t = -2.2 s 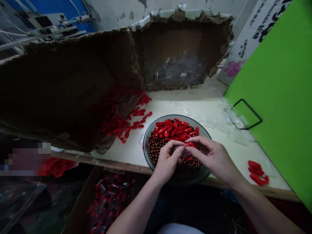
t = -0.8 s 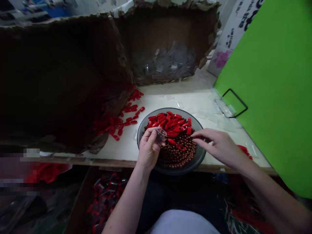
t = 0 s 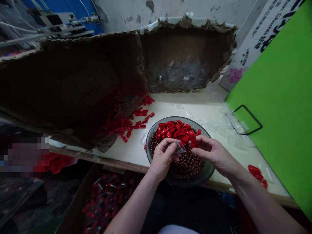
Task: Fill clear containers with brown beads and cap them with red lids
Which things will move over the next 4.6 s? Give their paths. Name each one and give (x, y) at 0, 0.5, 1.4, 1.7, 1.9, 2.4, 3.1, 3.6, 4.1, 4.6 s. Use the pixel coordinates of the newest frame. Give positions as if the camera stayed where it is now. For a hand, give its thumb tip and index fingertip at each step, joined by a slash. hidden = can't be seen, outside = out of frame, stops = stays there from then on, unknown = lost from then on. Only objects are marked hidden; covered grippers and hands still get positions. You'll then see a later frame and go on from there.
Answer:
clear plastic container: (179, 149) (184, 152) (182, 153) (185, 156) (184, 157) (192, 163) (97, 167) hidden hidden hidden
red plastic lid: (193, 141) (190, 150) (183, 146) (191, 153) (190, 155) (198, 162) (102, 165) hidden hidden hidden
clear plastic container: hidden hidden hidden hidden hidden hidden hidden hidden (188, 154) (180, 154)
left hand: (177, 144)/(179, 143) (181, 146)/(181, 146) (180, 146)/(181, 147) (186, 148)/(186, 151) (186, 149)/(186, 153) (193, 148)/(189, 160) (98, 162)/(101, 169) unknown
right hand: (191, 150)/(188, 143) (192, 146)/(183, 141) (185, 149)/(183, 141) (191, 130)/(181, 131) (194, 124)/(184, 125) (188, 129)/(178, 131) unknown

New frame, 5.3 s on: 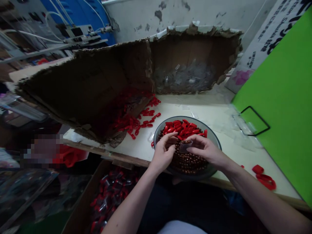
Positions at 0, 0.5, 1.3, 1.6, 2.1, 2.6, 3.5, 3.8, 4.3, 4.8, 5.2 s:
clear plastic container: (184, 148) (186, 148) (182, 149) (183, 150) (183, 138) (186, 134) (184, 128) (187, 132) (187, 134) (190, 134) (192, 136)
red plastic lid: hidden hidden hidden hidden hidden hidden (198, 134) (205, 122) (208, 123) (202, 126) (197, 128)
left hand: (176, 145)/(179, 134) (186, 153)/(187, 145) (182, 157)/(185, 146) (181, 158)/(185, 147) (184, 146)/(182, 133) (188, 145)/(187, 130) (187, 137)/(184, 128) (188, 137)/(185, 133) (188, 137)/(185, 134) (188, 137)/(188, 133) (191, 138)/(191, 135)
right hand: (187, 149)/(186, 142) (192, 151)/(185, 137) (187, 152)/(187, 148) (192, 153)/(194, 151) (195, 147)/(192, 146) (183, 145)/(182, 139) (198, 131)/(193, 130) (209, 121)/(204, 118) (205, 125)/(211, 115) (201, 129)/(199, 112) (200, 131)/(193, 127)

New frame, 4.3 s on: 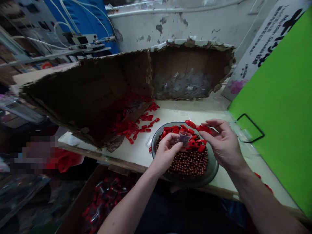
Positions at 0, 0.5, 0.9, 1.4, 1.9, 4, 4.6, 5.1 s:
clear plastic container: (184, 140) (187, 140) (189, 142) (190, 143) (191, 148) hidden hidden hidden
red plastic lid: (204, 129) (198, 132) (193, 134) (194, 134) (192, 141) hidden hidden hidden
left hand: (184, 142)/(182, 140) (185, 142)/(185, 139) (188, 144)/(188, 141) (189, 145)/(189, 142) (190, 147)/(193, 143) unknown
right hand: (201, 132)/(206, 122) (197, 135)/(195, 119) (196, 137)/(189, 133) (196, 137)/(190, 134) (194, 143)/(191, 141) (204, 142)/(202, 140) (193, 145)/(192, 142) (187, 141)/(183, 135)

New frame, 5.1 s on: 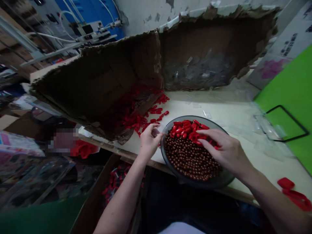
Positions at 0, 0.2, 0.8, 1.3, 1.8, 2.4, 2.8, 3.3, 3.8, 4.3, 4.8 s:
clear plastic container: (156, 133) (183, 138) (199, 158) (204, 156) (192, 156) (189, 154) (196, 151) (199, 149) (202, 150) (205, 152) (203, 153)
left hand: (163, 133)/(160, 127) (182, 142)/(180, 129) (178, 143)/(182, 136) (178, 144)/(182, 138) (177, 143)/(182, 138) (177, 145)/(183, 141) (183, 150)/(189, 138) (198, 157)/(198, 141) (205, 159)/(203, 139) (205, 162)/(206, 145) (207, 163)/(205, 145)
right hand: (202, 140)/(197, 132) (193, 142)/(189, 127) (205, 159)/(202, 158) (206, 158)/(203, 152) (195, 157)/(195, 156) (190, 157)/(188, 154) (198, 153)/(195, 145) (203, 153)/(199, 151) (199, 164)/(197, 163) (216, 142)/(211, 137) (223, 142)/(206, 133)

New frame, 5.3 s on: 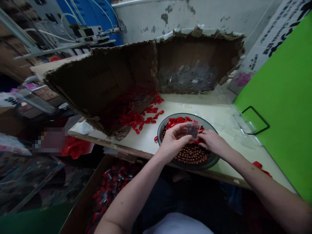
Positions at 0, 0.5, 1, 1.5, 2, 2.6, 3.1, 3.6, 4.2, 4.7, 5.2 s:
clear plastic container: (193, 131) (191, 131) (176, 132) (180, 133) (192, 136) (192, 136) (201, 140) (199, 143) (121, 148) hidden hidden
red plastic lid: hidden hidden hidden (201, 135) (193, 128) (195, 129) (207, 135) (205, 142) (125, 148) hidden hidden
clear plastic container: hidden hidden hidden hidden hidden hidden hidden hidden hidden (242, 137) (234, 137)
left hand: (196, 136)/(195, 125) (194, 137)/(193, 126) (176, 130)/(175, 130) (181, 132)/(182, 130) (193, 134)/(192, 132) (193, 132)/(196, 130) (203, 137)/(204, 139) (200, 133)/(197, 146) (122, 148)/(122, 152) unknown
right hand: (199, 142)/(198, 140) (202, 137)/(197, 133) (204, 136)/(201, 135) (199, 137)/(199, 138) (197, 130)/(198, 127) (201, 137)/(198, 126) (207, 114)/(190, 119) (199, 116)/(181, 120) (224, 122)/(220, 121) (241, 133)/(245, 135) (230, 135)/(236, 134)

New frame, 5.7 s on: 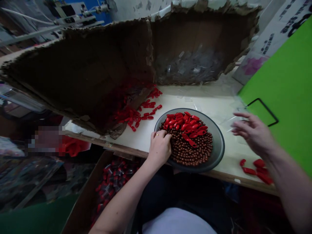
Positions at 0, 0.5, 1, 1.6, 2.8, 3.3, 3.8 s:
clear plastic container: (233, 124) (190, 148) (182, 142) (187, 133) (185, 143) (172, 135) (175, 132)
left hand: (168, 140)/(173, 138) (168, 141)/(175, 137) (167, 141)/(175, 136) (183, 139)/(185, 131) (186, 151)/(188, 139) (173, 139)/(171, 133) (178, 141)/(176, 128)
right hand: (230, 124)/(230, 119) (192, 148)/(194, 149) (180, 145)/(180, 143) (186, 141)/(186, 134) (192, 144)/(191, 139) (192, 146)/(191, 143) (188, 138)/(188, 135)

